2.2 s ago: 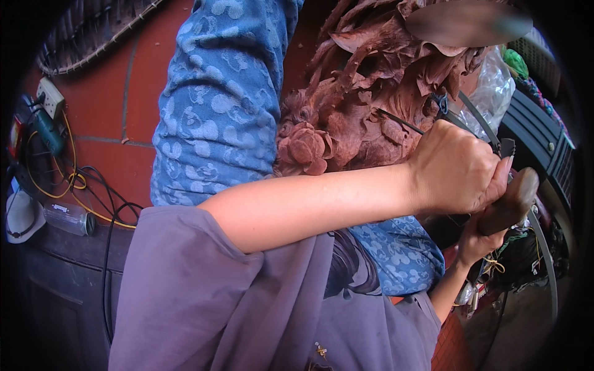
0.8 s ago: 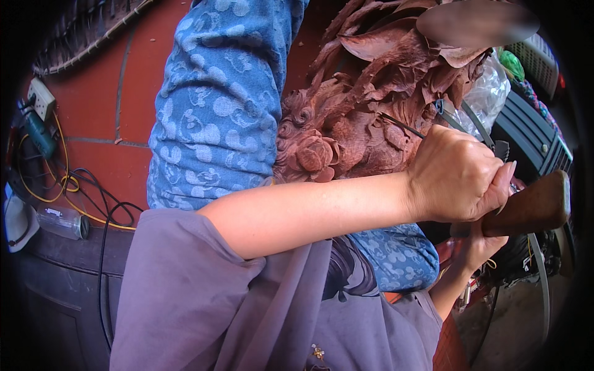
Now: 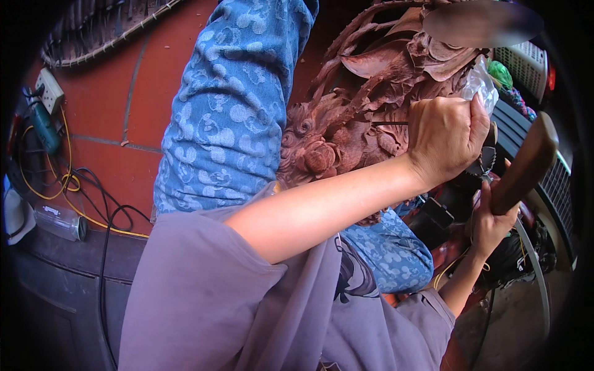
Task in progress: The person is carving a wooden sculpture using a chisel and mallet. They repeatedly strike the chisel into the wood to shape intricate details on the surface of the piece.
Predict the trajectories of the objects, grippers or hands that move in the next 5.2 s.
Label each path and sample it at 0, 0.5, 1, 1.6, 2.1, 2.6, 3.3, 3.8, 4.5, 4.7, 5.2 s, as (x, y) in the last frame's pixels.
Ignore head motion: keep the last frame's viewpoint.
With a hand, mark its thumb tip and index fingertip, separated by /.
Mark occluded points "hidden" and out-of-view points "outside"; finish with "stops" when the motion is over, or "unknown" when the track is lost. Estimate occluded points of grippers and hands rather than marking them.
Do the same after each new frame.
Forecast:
wooden mallet: (522, 169) (510, 189) (508, 191) (502, 197) (511, 177) (523, 213) (468, 249) (468, 230) (473, 241) (470, 231) (477, 231)
wood-handled carving chisel: (410, 123) (423, 147) (415, 147) (412, 142) (410, 126) (447, 190) (394, 211) (404, 178) (401, 159) (405, 136) (398, 272)
left hand: (482, 93)/(464, 127) (497, 179)/(474, 187) (484, 176)/(465, 183) (484, 162)/(461, 173) (484, 114)/(466, 139) (503, 255)/(486, 232) (451, 269)/(435, 246) (463, 229)/(437, 227) (463, 200)/(443, 200) (483, 147)/(458, 160) (435, 288)/(436, 268)
right hand: (487, 182)/(505, 169) (470, 212)/(485, 194) (468, 207)/(483, 188) (471, 203)/(489, 192) (478, 186)/(497, 175) (475, 218)/(497, 202) (428, 230)/(441, 227) (435, 226)/(445, 223) (437, 220)/(451, 208) (438, 216)/(452, 212) (443, 217)/(458, 213)

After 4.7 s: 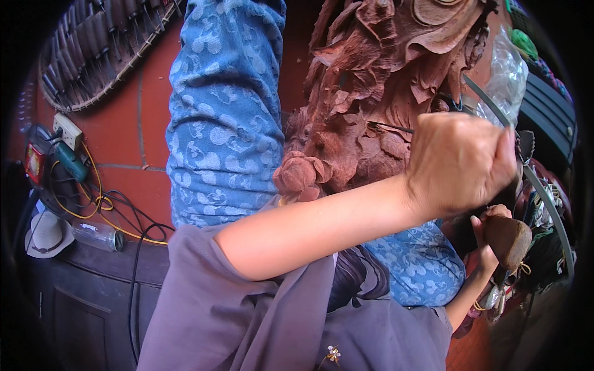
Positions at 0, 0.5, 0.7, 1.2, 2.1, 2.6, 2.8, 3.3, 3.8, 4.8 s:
wooden mallet: (506, 238) (514, 238) (508, 248) (483, 261) (461, 228) (458, 222) (457, 219) (450, 229) (445, 233) (442, 234)
wood-handled carving chisel: (414, 132) (417, 289) (387, 300) (358, 278) (112, 42) (117, 37) (117, 37) hidden hidden hidden
wood-handled flared chisel: hidden hidden hidden hidden hidden hidden hidden (74, 89) hidden (328, 182)
left hand: (512, 140)/(483, 158) (454, 313)/(458, 289) (418, 329)/(411, 310) (384, 305)/(380, 282) (105, 30)/(89, 42) (66, 67)/(61, 71) (56, 98)/(56, 98) (90, 68)/(84, 71) unknown
right hand: (472, 220)/(488, 215) (477, 221)/(495, 215) (472, 225)/(490, 217) (480, 221)/(493, 227) (473, 223)/(481, 215) (471, 222)/(479, 212) (472, 219)/(479, 209) (467, 224)/(474, 213) (465, 226)/(471, 216) (457, 226)/(464, 215)

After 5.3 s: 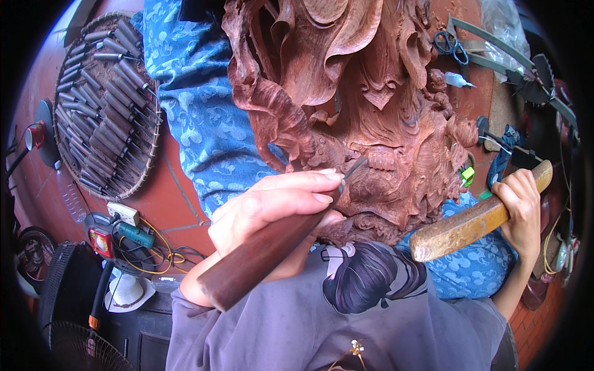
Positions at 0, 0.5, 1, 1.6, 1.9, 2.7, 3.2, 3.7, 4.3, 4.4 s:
wooden mallet: (481, 219) (479, 216) (479, 217) (478, 217) (479, 217) (478, 218) (437, 340) (468, 368) (419, 178) (412, 170)
wood-handled flared chisel: (292, 227) (288, 236) (317, 247) (318, 247) (312, 246) (305, 243) (298, 169) (275, 206) (254, 240) (253, 241)
left hand: (338, 215)/(321, 199) (332, 242)/(314, 230) (346, 249)/(338, 245) (351, 243)/(345, 239) (349, 243)/(341, 236) (345, 220)/(334, 222) (337, 192)/(328, 174) (318, 184)/(308, 166) (308, 198)/(310, 183) (308, 202)/(311, 185)
right hand: (496, 203)/(500, 190) (496, 204)/(500, 190) (497, 202)/(498, 189) (497, 202)/(499, 187) (497, 202)/(498, 186) (497, 204)/(498, 189) (513, 306)/(546, 293) unknown

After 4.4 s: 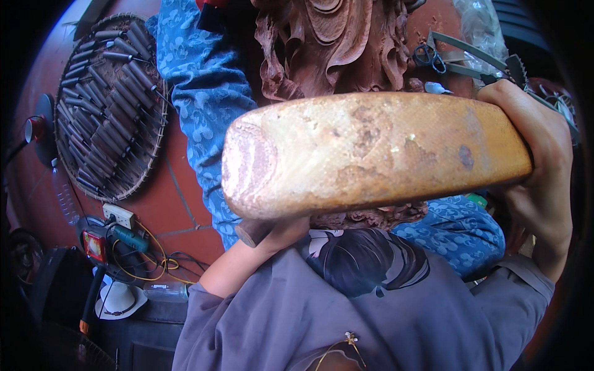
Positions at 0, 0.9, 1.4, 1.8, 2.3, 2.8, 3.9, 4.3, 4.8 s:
wooden mallet: (394, 148) (387, 155) (417, 177) (431, 222) (397, 182) (392, 186) (482, 235) (497, 243) (499, 241)
wood-handled flared chisel: (258, 228) (259, 234) hidden hidden hidden hidden (108, 199) (383, 263) (398, 228)
left hand: (307, 192)/(310, 175) (315, 195)/(326, 174) (291, 175)/(293, 163) (294, 167)/(299, 162) (298, 182)/(304, 169) (305, 178)/(307, 166) (73, 212)/(75, 180) (350, 275)/(358, 250) (409, 309)/(414, 286)
right hand: (472, 175)/(488, 100) (465, 171)/(465, 87) (481, 161)/(492, 94) (502, 189)/(514, 133) (465, 201)/(492, 114) (457, 217)/(486, 112) (485, 212)/(500, 207) (488, 203)/(505, 203) (494, 194)/(511, 196)

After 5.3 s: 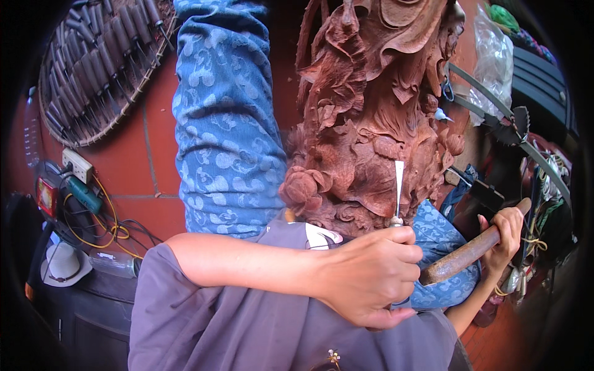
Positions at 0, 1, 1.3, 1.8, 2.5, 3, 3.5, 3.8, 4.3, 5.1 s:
wooden mallet: (475, 248) (470, 232) (463, 227) (462, 226) (460, 226) (460, 226) (465, 226) (467, 224) (467, 219) (467, 218)
wood-handled flared chisel: (396, 227) (413, 234) (383, 236) (367, 236) (370, 235) (378, 230) (408, 229) (425, 264) (369, 277) (366, 275)
left hand: (397, 317)/(388, 294) (404, 323)/(392, 300) (382, 315)/(375, 295) (365, 309)/(363, 293) (368, 310)/(363, 293) (375, 308)/(368, 291) (404, 317)/(390, 297) (400, 352)/(390, 325) (404, 347)/(394, 315) (405, 328)/(395, 306)
right hand: (483, 218)/(496, 220) (480, 218)/(489, 213) (480, 220)/(486, 210) (480, 219)/(484, 214) (480, 220)/(484, 213) (481, 220)/(485, 210) stops

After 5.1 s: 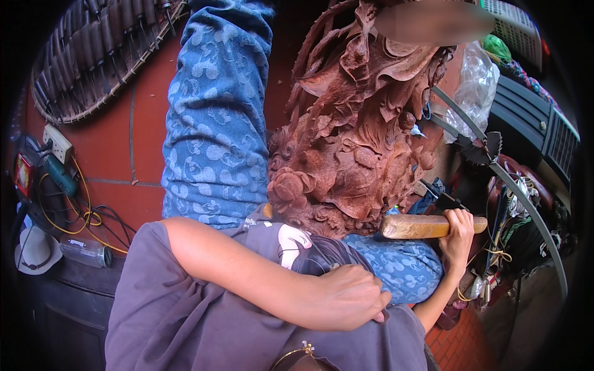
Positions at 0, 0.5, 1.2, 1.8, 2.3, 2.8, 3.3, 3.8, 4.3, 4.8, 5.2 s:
wooden mallet: (432, 226) (432, 226) (430, 222) (430, 221) (426, 228) (427, 228) (428, 230) (427, 230) (428, 231) (421, 270) (413, 299)
wood-handled flared chisel: (338, 271) (333, 267) (75, 78) (76, 77) hidden hidden hidden hidden hidden hidden hidden
wood-handled wide gouge: hidden hidden hidden hidden (128, 32) (136, 107) (359, 212) (351, 203) (349, 195) (354, 188) (356, 185)
left hand: (376, 320)/(366, 300) (373, 316)/(366, 297) (79, 72)/(68, 77) (119, 75)/(118, 73) (136, 32)/(121, 32) (217, 128)/(204, 105) (368, 296)/(362, 272) (357, 272)/(342, 262) (353, 266)/(339, 256) (364, 258)/(341, 251) (367, 251)/(341, 245)
right hand: (445, 226)/(447, 217) (446, 227)/(448, 216) (447, 225)/(449, 217) (446, 224)/(448, 218) (445, 227)/(445, 219) (443, 227)/(446, 221) (442, 229)/(446, 219) (442, 228)/(446, 218) (442, 229)/(446, 219) (438, 239)/(449, 240) (440, 252)/(445, 264)

